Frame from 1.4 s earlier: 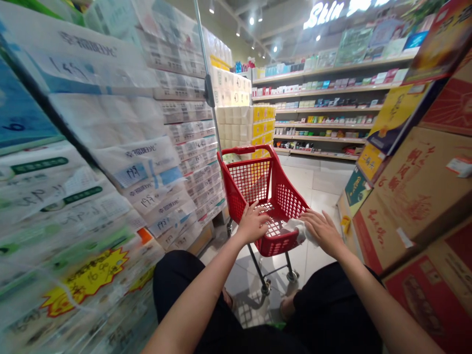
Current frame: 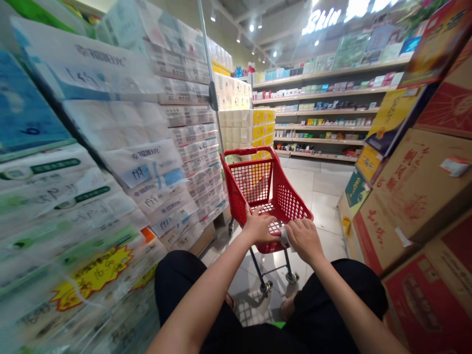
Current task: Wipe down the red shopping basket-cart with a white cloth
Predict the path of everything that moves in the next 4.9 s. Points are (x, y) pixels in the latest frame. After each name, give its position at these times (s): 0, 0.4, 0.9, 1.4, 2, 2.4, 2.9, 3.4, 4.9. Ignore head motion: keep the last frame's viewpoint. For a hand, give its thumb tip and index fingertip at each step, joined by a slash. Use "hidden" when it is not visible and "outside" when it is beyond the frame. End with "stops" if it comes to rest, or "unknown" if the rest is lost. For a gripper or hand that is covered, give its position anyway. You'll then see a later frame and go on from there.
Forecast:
red shopping cart: (266, 204) (262, 202) (262, 201) (261, 200) (260, 200) (261, 200) (259, 200) (262, 200) (257, 200)
white cloth: (286, 237) (274, 237) (274, 234) (282, 230) (266, 235) (281, 230) (261, 231) (271, 237) (275, 221)
left hand: (282, 239)/(277, 221) (263, 237)/(261, 221) (266, 233)/(264, 222) (266, 235)/(263, 223) (261, 233)/(262, 224) (267, 236)/(264, 225) (250, 232)/(252, 225) (262, 236)/(261, 229) (260, 233)/(251, 230)
right hand: (288, 228)/(290, 231) (276, 230)/(277, 230) (276, 227)/(273, 226) (286, 227)/(281, 221) (273, 233)/(268, 224) (288, 229)/(286, 223) (268, 227)/(269, 230) (272, 228)/(271, 229) (280, 213)/(274, 208)

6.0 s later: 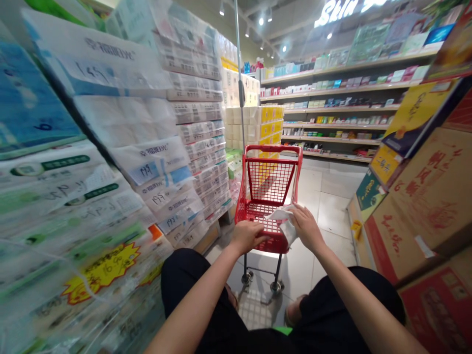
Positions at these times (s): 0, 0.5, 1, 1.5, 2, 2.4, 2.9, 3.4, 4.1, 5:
red shopping cart: (268, 202) (271, 202) (271, 202) (279, 200) (283, 202) (286, 201) (284, 202) (276, 203) (269, 203) (275, 199)
white cloth: (285, 223) (276, 234) (296, 232) (289, 230) (295, 233) (300, 229) (299, 234) (285, 234) (283, 236) (274, 221)
left hand: (269, 239)/(261, 235) (271, 235)/(269, 232) (284, 239)/(278, 226) (276, 234)/(273, 226) (286, 237)/(283, 219) (289, 237)/(287, 219) (288, 241)/(285, 226) (281, 236)/(275, 231) (276, 248)/(277, 225) (262, 225)/(262, 225)
right hand: (292, 218)/(285, 213) (276, 232)/(272, 228) (305, 231)/(298, 225) (295, 229)/(292, 227) (303, 233)/(300, 230) (305, 228)/(304, 230) (307, 235)/(305, 233) (290, 234)/(291, 235) (289, 235)/(288, 235) (279, 213)/(280, 218)

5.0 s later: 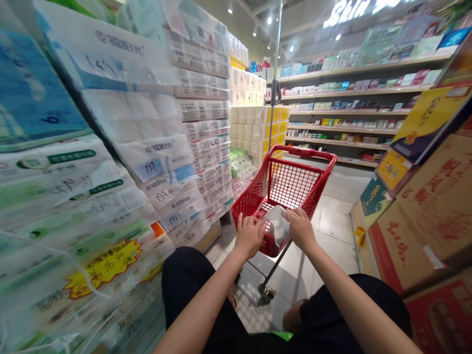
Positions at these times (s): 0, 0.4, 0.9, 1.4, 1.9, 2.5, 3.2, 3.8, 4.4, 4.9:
red shopping cart: (280, 201) (293, 205) (303, 207) (305, 207) (301, 206) stops
white cloth: (279, 223) (275, 233) (297, 220) (292, 223) (295, 218) (272, 228) (284, 226) (288, 229) (293, 218) (276, 226)
left hand: (266, 227)/(266, 227) (275, 234)/(272, 238) (261, 225)/(258, 237) (262, 225)/(261, 236) (254, 222)/(251, 233) (257, 222)/(256, 234) (263, 224)/(262, 235) (263, 223)/(261, 234) (275, 228)/(270, 230) (266, 228)/(261, 232)
right hand: (284, 215)/(285, 221) (277, 231)/(282, 232) (304, 217)/(305, 221) (297, 219)/(300, 225) (300, 215)/(301, 217) (278, 226)/(278, 227) (290, 227)/(285, 222) (294, 227)/(291, 222) (301, 220)/(297, 212) (284, 224)/(280, 220)

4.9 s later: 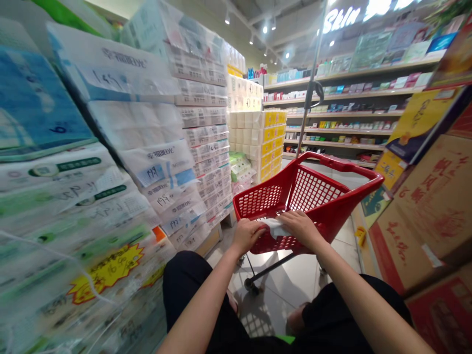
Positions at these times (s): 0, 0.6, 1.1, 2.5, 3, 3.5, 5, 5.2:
red shopping cart: (297, 205) (298, 204) (300, 204) (297, 204) (295, 205) (291, 203) (279, 204) (282, 203)
white cloth: (275, 227) (267, 229) (280, 233) (269, 236) (253, 218) (272, 237) (276, 242) (266, 233)
left hand: (265, 229)/(260, 233) (269, 231)/(265, 217) (275, 231)/(276, 224) (271, 236)/(272, 235) (255, 227)/(260, 225) (272, 233)/(274, 228) (279, 238)/(277, 234) (268, 233)/(269, 230)
right hand: (282, 224)/(279, 221) (273, 230)/(268, 224) (300, 218)/(297, 218) (281, 230)/(276, 229) (286, 233)/(276, 229) (284, 229)/(288, 236) (297, 228)/(297, 231) (311, 230)/(304, 227)

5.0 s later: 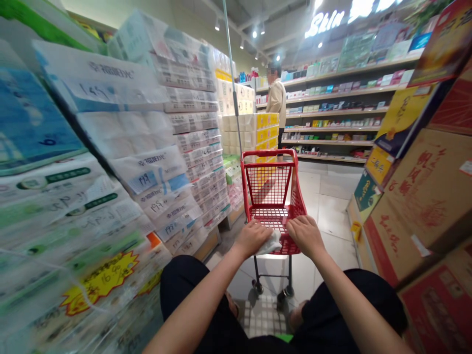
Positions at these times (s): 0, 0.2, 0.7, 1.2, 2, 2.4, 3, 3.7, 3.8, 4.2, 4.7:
white cloth: (269, 242) (259, 233) (289, 239) (253, 228) (273, 241) (260, 220) (286, 240) (271, 217) (274, 217) (291, 230) (259, 209)
left hand: (272, 237)/(271, 234) (261, 233)/(262, 230) (290, 236)/(287, 235) (252, 231)/(259, 228) (279, 240)/(280, 234) (262, 219)/(268, 213) (291, 236)/(290, 230) (273, 215)/(275, 208) (276, 216)/(277, 210) (292, 229)/(296, 222) (259, 208)/(263, 201)
right hand: (289, 226)/(289, 230) (302, 228)/(296, 226) (299, 234)/(292, 230) (306, 234)/(299, 233) (289, 233)/(289, 238) (295, 232)/(295, 237) (293, 227)/(293, 234) (290, 228)/(294, 229) (290, 226)/(293, 230) (294, 234)/(299, 235) (299, 235)/(308, 237)

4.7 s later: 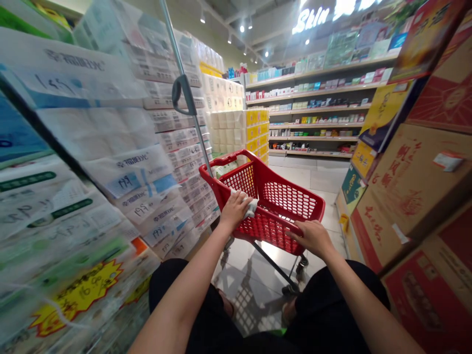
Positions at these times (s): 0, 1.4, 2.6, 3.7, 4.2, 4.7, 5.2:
red shopping cart: (261, 202) (253, 202) (248, 201) stops
white cloth: (250, 207) (263, 219) (274, 240) (273, 234) (301, 229) (295, 238) (301, 219)
left hand: (250, 206)/(253, 199) (263, 217)/(265, 210) (267, 224)/(272, 212) (271, 232)/(269, 216) (273, 228)/(267, 222) (277, 227)/(265, 222) (278, 227)/(267, 223)
right hand: (289, 232)/(298, 233) (284, 230)/(292, 231) (275, 228)/(273, 216) (275, 226)/(277, 227) (306, 223)/(301, 221) (297, 235)/(292, 227) (312, 217)/(303, 212)

